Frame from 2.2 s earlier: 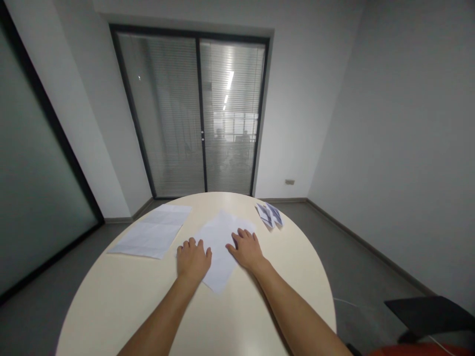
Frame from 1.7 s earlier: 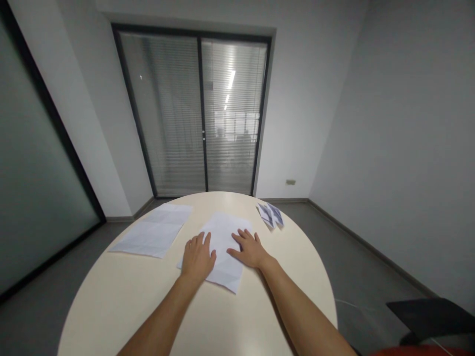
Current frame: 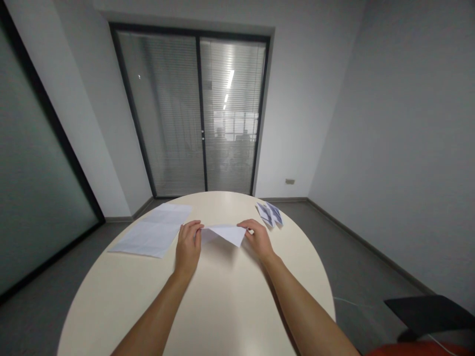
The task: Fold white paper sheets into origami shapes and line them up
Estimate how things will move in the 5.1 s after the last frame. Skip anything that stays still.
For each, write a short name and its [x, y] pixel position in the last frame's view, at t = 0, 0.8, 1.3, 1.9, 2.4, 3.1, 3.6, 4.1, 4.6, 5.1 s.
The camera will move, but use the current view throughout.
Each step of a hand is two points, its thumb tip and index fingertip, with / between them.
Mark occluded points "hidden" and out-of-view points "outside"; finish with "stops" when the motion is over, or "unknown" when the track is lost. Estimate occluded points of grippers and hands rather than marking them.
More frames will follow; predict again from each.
white paper sheet: [224, 233] [220, 249] [225, 255] [224, 255] [219, 252] [217, 249] [222, 240] [218, 235] stops
left hand: [199, 230]/[204, 227] [201, 237]/[205, 228] [216, 250]/[213, 241] [216, 252]/[215, 240] [213, 249]/[214, 238] [209, 247]/[208, 235] [221, 258]/[220, 243] [217, 248]/[216, 243] [211, 242]/[212, 248] [205, 233]/[205, 235]
right hand: [243, 229]/[237, 227] [240, 241]/[230, 242] [238, 239]/[228, 234] [231, 245]/[229, 234] [221, 253]/[219, 238] [218, 268]/[219, 240] [229, 247]/[226, 238] [228, 252]/[222, 243] [237, 237]/[236, 239] [239, 232]/[241, 223]

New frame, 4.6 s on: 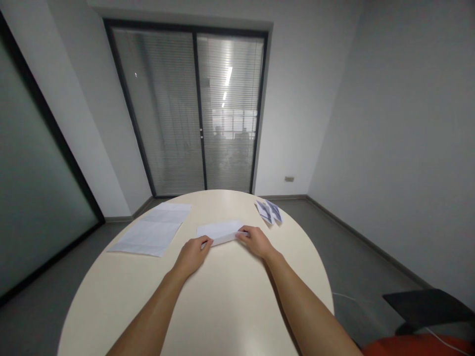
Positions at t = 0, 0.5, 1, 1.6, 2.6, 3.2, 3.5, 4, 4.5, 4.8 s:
white paper sheet: [222, 232] [221, 234] [220, 240] [219, 243] [217, 243] [218, 241] [216, 237] [220, 237] [216, 234] [217, 234]
left hand: [212, 240]/[213, 246] [205, 231]/[205, 233] [198, 229]/[199, 229] [204, 236]/[204, 238] [211, 246]/[214, 237] [212, 246]/[211, 236] [210, 244]/[206, 236] [216, 249]/[216, 239] [208, 245]/[206, 237] [210, 245]/[209, 235]
right hand: [237, 235]/[237, 236] [239, 229]/[241, 221] [242, 225]/[244, 218] [228, 240]/[227, 234] [220, 252]/[216, 238] [228, 243]/[225, 230] [222, 254]/[218, 239] [234, 242]/[229, 236] [227, 251]/[223, 240] [226, 254]/[223, 240]

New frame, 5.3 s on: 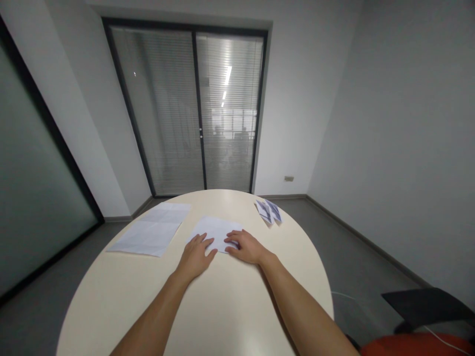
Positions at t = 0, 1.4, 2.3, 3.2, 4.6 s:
left hand: [214, 249]/[213, 239] [214, 248]/[217, 248] [217, 249]/[222, 243] [223, 255]/[229, 247] [220, 259]/[227, 248]
right hand: [227, 249]/[224, 242] [233, 238]/[231, 228] [226, 246]/[219, 241] [232, 242]/[231, 244] [230, 247]/[232, 231]

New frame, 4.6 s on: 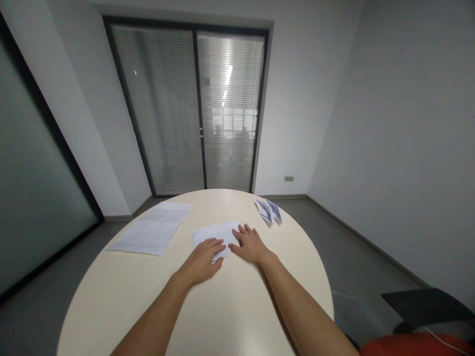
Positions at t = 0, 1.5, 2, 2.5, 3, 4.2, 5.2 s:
white paper sheet: [219, 236] [219, 241] [220, 241] [218, 244] [220, 245] [223, 257] [225, 247]
left hand: [220, 259]/[227, 247] [212, 246]/[214, 240] [216, 249]/[215, 242] [215, 249]/[212, 237] [222, 259]/[220, 240] [213, 248]/[220, 247] [225, 263]/[226, 243]
right hand: [229, 246]/[232, 231] [225, 252]/[226, 237] [229, 243]/[231, 244] [227, 248]/[222, 243] [228, 246]/[224, 239] [228, 259]/[220, 245] [233, 241]/[232, 242]

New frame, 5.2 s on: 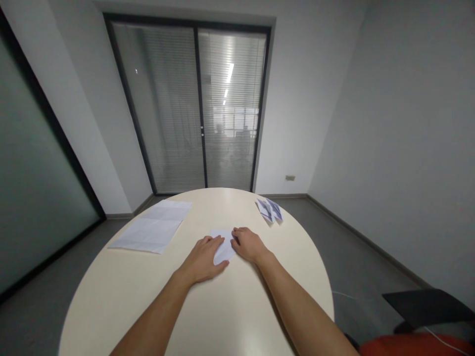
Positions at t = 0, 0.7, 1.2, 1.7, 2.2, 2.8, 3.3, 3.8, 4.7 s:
left hand: [225, 262]/[226, 242] [219, 255]/[223, 247] [215, 248]/[219, 248] [214, 247]/[217, 244] [213, 248]/[217, 239] [220, 256]/[227, 249] [224, 254]/[226, 242] [226, 249]/[225, 240] [224, 245]/[221, 237]
right hand: [233, 241]/[232, 241] [227, 250]/[226, 246] [231, 241]/[230, 242] [234, 240]/[229, 237] [237, 240]/[229, 232] [240, 238]/[232, 228] [227, 244]/[220, 239] [227, 244]/[224, 240] [227, 246]/[224, 234]

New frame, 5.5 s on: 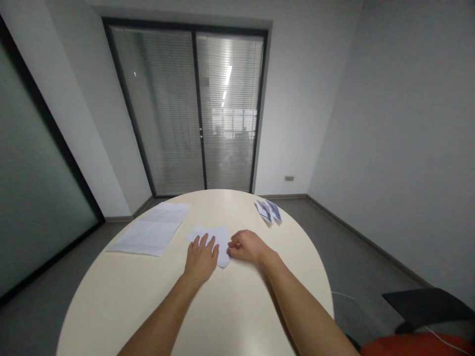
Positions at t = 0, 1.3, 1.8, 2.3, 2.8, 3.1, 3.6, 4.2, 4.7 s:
white paper sheet: [218, 243] [217, 261] [219, 263] [220, 257] [222, 254] [223, 254] [221, 247] [218, 241] [220, 239]
left hand: [216, 246]/[215, 238] [212, 248]/[214, 236] [217, 252]/[216, 239] [221, 253]/[220, 241] [223, 256]/[223, 242] [222, 258]/[223, 248] [225, 257]/[221, 247] [221, 252]/[220, 245] [219, 251]/[222, 247]
right hand: [230, 250]/[232, 252] [224, 269]/[220, 255] [224, 263]/[220, 251] [225, 256]/[224, 242] [235, 238]/[232, 235] [240, 237]/[233, 235] [238, 241]/[230, 239] [231, 247]/[224, 241] [228, 248]/[224, 241]

